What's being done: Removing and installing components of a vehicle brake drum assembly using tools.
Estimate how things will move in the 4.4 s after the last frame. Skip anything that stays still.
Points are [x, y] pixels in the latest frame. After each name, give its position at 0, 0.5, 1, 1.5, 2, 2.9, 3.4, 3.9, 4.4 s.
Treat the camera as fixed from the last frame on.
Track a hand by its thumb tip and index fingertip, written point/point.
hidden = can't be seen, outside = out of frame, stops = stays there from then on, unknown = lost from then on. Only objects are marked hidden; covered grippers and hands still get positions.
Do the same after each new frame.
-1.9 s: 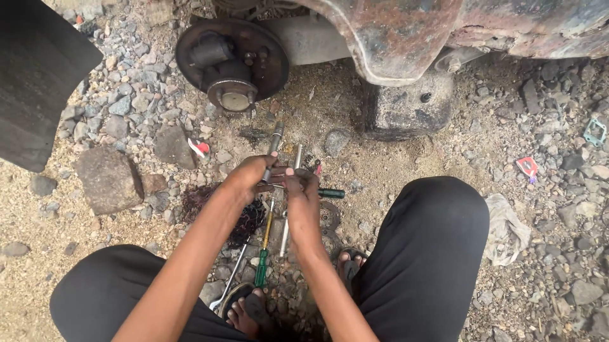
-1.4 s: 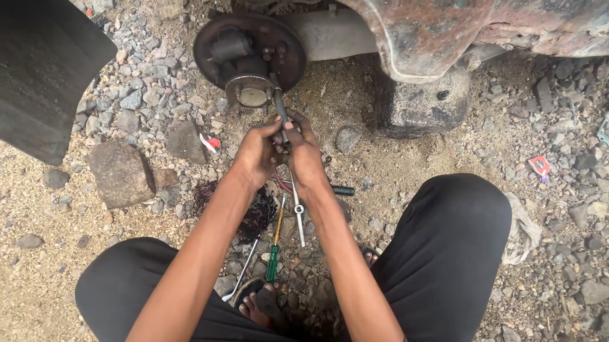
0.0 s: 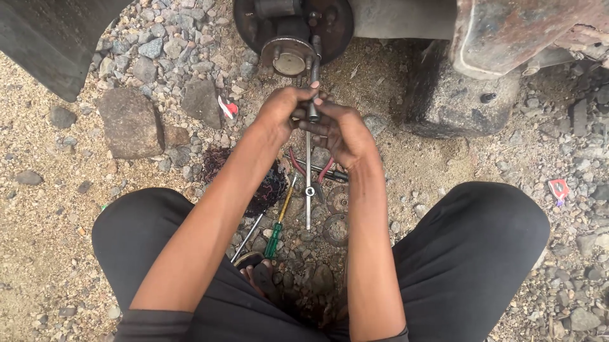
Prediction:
right hand: [318, 104]/[308, 105] [306, 107]/[298, 105] [304, 103]/[297, 104] [309, 109]/[312, 109] [322, 112]/[308, 110] [313, 106]/[304, 108] [317, 108]/[304, 103] [308, 102]/[295, 108] [313, 93]/[297, 105]

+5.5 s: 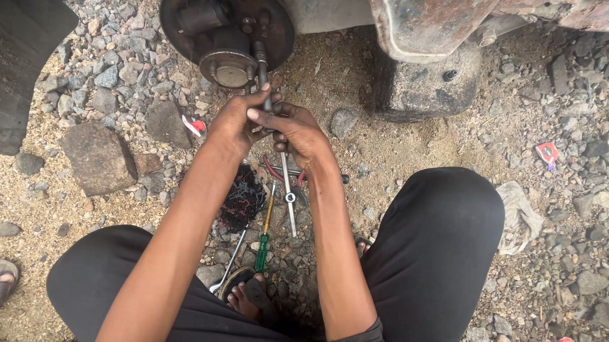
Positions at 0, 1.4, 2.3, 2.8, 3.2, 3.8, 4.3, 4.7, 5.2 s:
metal socket with extension bar: [264, 80] [263, 82] [263, 78] [270, 82] [245, 104] [250, 117] stops
small dark bolt: hidden hidden hidden [260, 39] [260, 39] [269, 34] [269, 37] [275, 35] [278, 38]
left hand: [265, 86]/[273, 93] [259, 75]/[290, 95] [264, 85]/[274, 94] [275, 88]/[284, 102] [253, 111]/[264, 112] [253, 119]/[263, 120] [253, 121]/[262, 122] [252, 122]/[261, 124] [250, 120]/[259, 127]
right hand: [255, 117]/[264, 117] [266, 110]/[257, 116] [256, 119]/[272, 125] [261, 127]/[265, 128] [276, 91]/[280, 95] [273, 31]/[278, 39] [273, 34]/[281, 44] [286, 32]/[283, 39] [285, 34]/[281, 41]

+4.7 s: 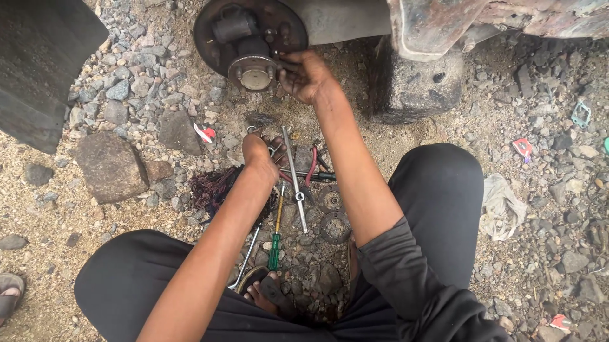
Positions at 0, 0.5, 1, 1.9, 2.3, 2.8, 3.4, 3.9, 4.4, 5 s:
metal socket with extension bar: [254, 134] [253, 136] [257, 138] [258, 139] [257, 138] [287, 121] [310, 118] [297, 140] [301, 155] [289, 145]
small dark bolt: [277, 55] [280, 57] [274, 42] [273, 45] [291, 83] [436, 54] [414, 70] stops
left hand: [257, 136]/[265, 138] [255, 135]/[264, 141] [256, 136]/[266, 141] [257, 139]/[266, 141] [256, 139]/[266, 142] [294, 130]/[301, 128] [313, 129]/[320, 129] [308, 145]/[312, 145] [273, 88]/[229, 99] [195, 87]/[255, 100]
right hand: [286, 52]/[283, 58] [285, 53]/[282, 60] [275, 32]/[277, 46] [268, 41]/[276, 50] [298, 83]/[293, 82] [435, 60]/[438, 48] [470, 75]/[496, 54] [392, 135]/[384, 132] [290, 156]/[292, 157] [283, 147]/[279, 149]

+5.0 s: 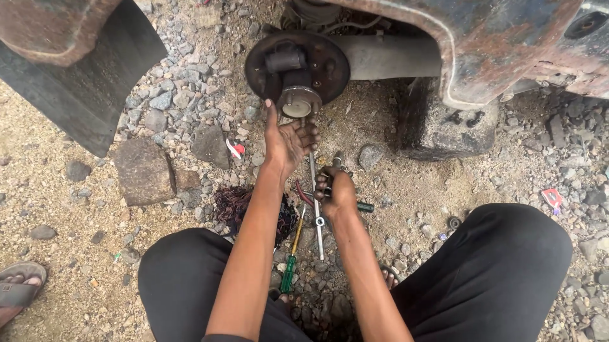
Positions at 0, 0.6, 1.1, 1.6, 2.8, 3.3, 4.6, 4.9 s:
metal socket with extension bar: [334, 171] [279, 108] [290, 100] [281, 109] [285, 108] [283, 103] [271, 88] [266, 110]
left hand: [266, 106]/[313, 126] [177, 75]/[202, 75] [153, 100]/[165, 91] [281, 91]/[273, 104] [287, 112]/[278, 113] [294, 114]/[281, 120] [270, 89]/[270, 108] [263, 104]/[274, 115]
right hand: [328, 172]/[324, 173] [283, 107]/[267, 109] [296, 109]/[292, 121] [287, 101]/[274, 104] [281, 116]/[272, 118] [277, 123]/[274, 124] [322, 174]/[323, 174] [337, 195]/[333, 203]

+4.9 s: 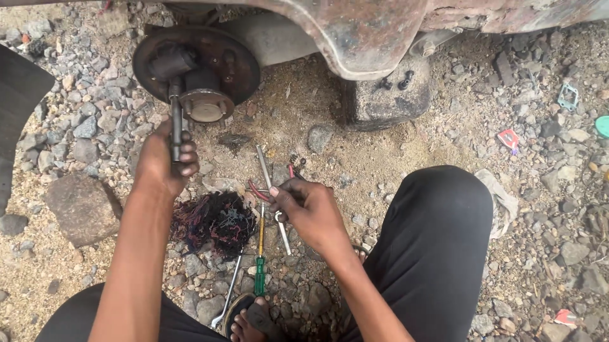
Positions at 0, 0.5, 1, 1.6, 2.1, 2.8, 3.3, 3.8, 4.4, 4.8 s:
metal socket with extension bar: [176, 122] [188, 111] [179, 112] [187, 127] [188, 117] [188, 116] [176, 116] [176, 119] [177, 127] [167, 118]
left hand: [171, 116]/[186, 125] [193, 121]/[197, 146] [196, 130]/[182, 140] [183, 119]/[199, 135] [175, 117]/[192, 145] [177, 119]/[195, 139] [180, 127]/[177, 139] [186, 131]/[176, 139] [168, 136]/[188, 150] [186, 135]/[164, 142]
right hand: [273, 194]/[273, 202] [271, 197]/[271, 200] [264, 201]/[265, 205] [263, 204]/[264, 210] [247, 211]/[256, 218] [247, 210]/[256, 215] [252, 208]/[262, 214] [250, 211]/[257, 214] [247, 215]/[254, 218] [244, 210]/[255, 213]

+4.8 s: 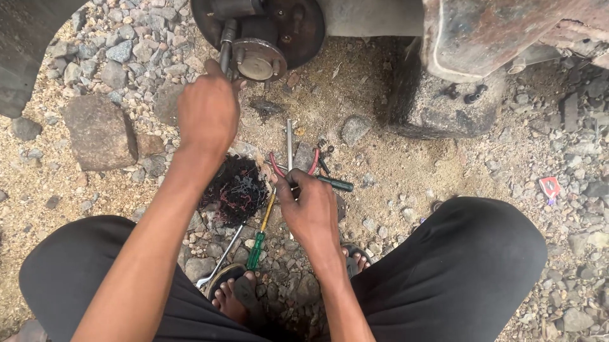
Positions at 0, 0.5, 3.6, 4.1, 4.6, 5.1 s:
metal socket with extension bar: [226, 55] [228, 59] hidden hidden [289, 75] [259, 91]
green-handled screwdriver with yellow shaft: [261, 233] [261, 233] outside outside [378, 243] hidden
left hand: [239, 81]/[213, 80] [220, 54]/[231, 84] unknown
right hand: [277, 179]/[285, 185] [282, 179]/[287, 186] outside outside [388, 291]/[411, 262] [264, 119]/[244, 122]

